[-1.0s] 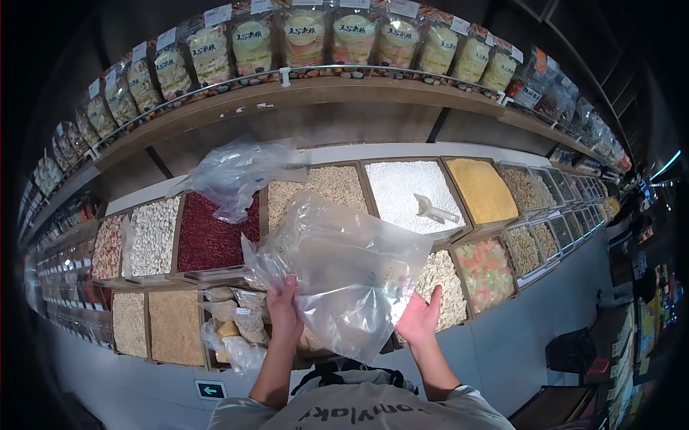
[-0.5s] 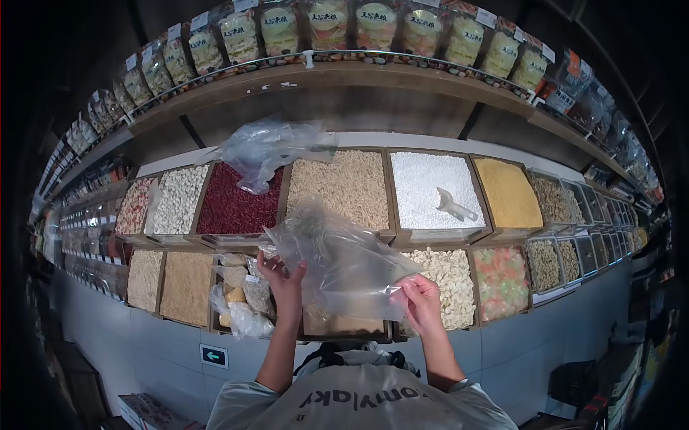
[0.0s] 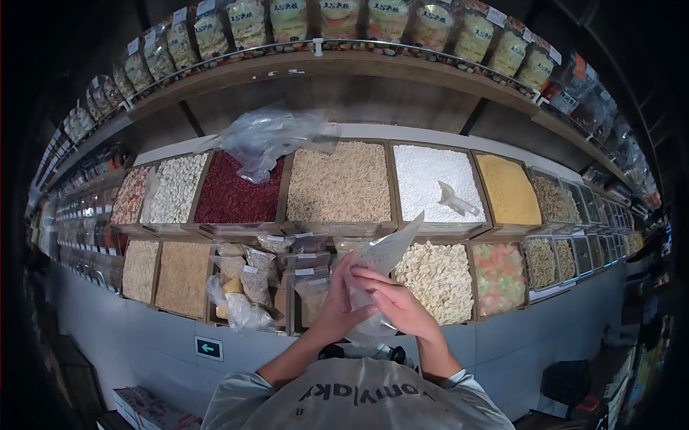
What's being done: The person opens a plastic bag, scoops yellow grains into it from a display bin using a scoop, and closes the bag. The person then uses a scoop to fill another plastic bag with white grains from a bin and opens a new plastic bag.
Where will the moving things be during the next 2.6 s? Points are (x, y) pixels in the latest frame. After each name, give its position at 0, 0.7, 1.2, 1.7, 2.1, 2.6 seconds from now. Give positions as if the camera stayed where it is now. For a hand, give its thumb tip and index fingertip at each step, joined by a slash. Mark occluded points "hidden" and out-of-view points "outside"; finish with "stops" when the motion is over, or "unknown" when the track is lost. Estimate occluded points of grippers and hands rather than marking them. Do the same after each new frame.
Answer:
clear plastic bag: (375, 274) (303, 270) (305, 259) (312, 272) (336, 302) (350, 284)
left hand: (372, 305)/(357, 258) (266, 252)/(268, 234) (232, 244)/(239, 231) (279, 280)/(264, 264) (368, 310)/(365, 303) (278, 255)/(281, 258)
right hand: (370, 295)/(359, 282) (374, 288)/(360, 286) (382, 293)/(377, 292) (381, 286)/(382, 294) (358, 294)/(377, 303) (407, 278)/(423, 286)

